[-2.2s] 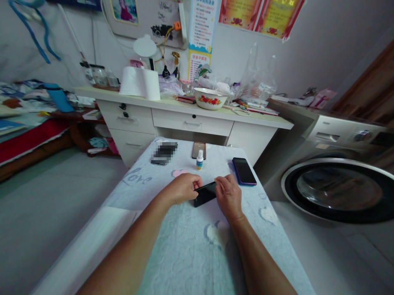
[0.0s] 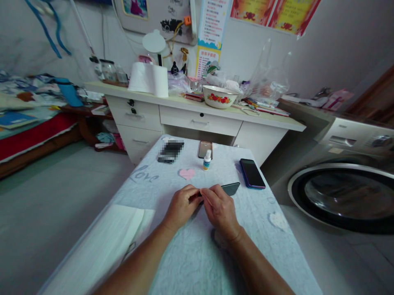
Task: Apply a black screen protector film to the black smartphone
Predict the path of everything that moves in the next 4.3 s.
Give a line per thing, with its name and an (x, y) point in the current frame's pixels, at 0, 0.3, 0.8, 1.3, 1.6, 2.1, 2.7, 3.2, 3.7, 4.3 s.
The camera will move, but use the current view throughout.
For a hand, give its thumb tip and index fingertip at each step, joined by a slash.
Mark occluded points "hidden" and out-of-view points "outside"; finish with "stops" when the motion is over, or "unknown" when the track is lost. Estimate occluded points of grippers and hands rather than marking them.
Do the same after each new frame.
left hand: (202, 197)/(203, 201) (202, 197)/(205, 198) (200, 194)/(204, 192) (198, 190)/(203, 187) stops
right hand: (205, 197)/(200, 192) (209, 196)/(204, 191) (226, 185)/(222, 184) (225, 185)/(221, 183) (220, 188)/(215, 185) (225, 186)/(221, 185) (209, 190)/(204, 188) (203, 191)/(198, 190) (217, 188)/(213, 187) (204, 191)/(199, 188)

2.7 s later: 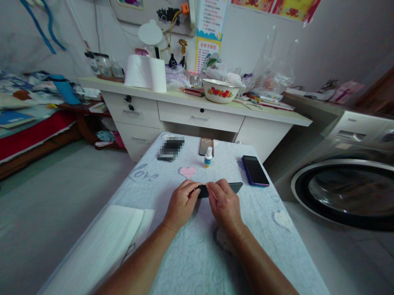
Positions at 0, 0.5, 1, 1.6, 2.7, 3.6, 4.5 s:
right hand: (210, 189)/(205, 187) (204, 191)/(199, 189) (219, 187)/(215, 186) (205, 191)/(200, 188) (213, 189)/(208, 187) (204, 191)/(200, 189) (208, 191)/(203, 189)

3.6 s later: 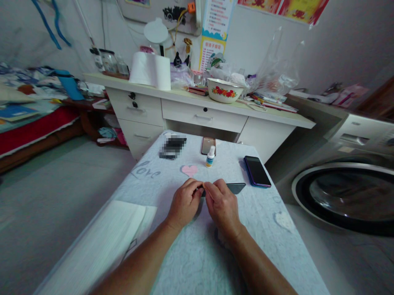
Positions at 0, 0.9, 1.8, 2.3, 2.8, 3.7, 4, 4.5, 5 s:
right hand: (208, 189)/(203, 187) (211, 189)/(207, 187) (215, 189)/(210, 186) (210, 189)/(205, 187) (223, 187)/(218, 185) (218, 190)/(211, 186) (213, 193)/(206, 187) (229, 189)/(223, 184) (235, 187)/(229, 183)

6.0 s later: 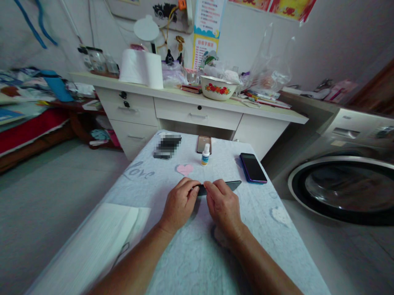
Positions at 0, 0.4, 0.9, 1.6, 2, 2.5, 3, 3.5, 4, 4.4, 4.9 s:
right hand: (209, 190)/(203, 186) (221, 188)/(214, 182) (235, 183)/(230, 178) (219, 187)/(214, 181) (209, 191)/(203, 184) (215, 189)/(208, 183) (210, 189)/(204, 187) (204, 192)/(197, 187) (213, 190)/(207, 185) (209, 191)/(202, 184) (202, 193)/(195, 187)

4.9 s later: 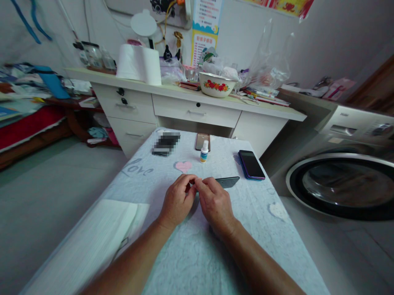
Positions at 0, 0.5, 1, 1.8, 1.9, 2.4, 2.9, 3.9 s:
right hand: (200, 189)/(193, 183) (211, 185)/(204, 179) (226, 182)/(219, 177) (218, 183)/(211, 179) (214, 184)/(207, 180) (202, 187)/(196, 182) (221, 182)/(215, 177) (231, 179)/(226, 174)

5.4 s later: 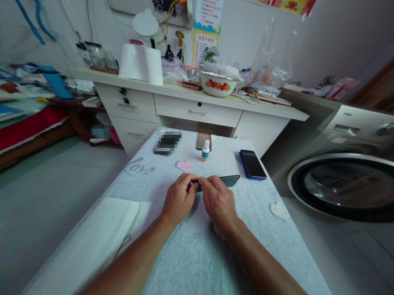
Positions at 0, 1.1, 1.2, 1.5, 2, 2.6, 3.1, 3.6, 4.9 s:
right hand: (205, 186)/(197, 181) (207, 186)/(201, 181) (210, 185)/(203, 180) (206, 186)/(200, 181) (206, 187)/(199, 181) (220, 183)/(213, 177) (227, 180)/(222, 175) (215, 184)/(209, 177) (204, 188)/(197, 183)

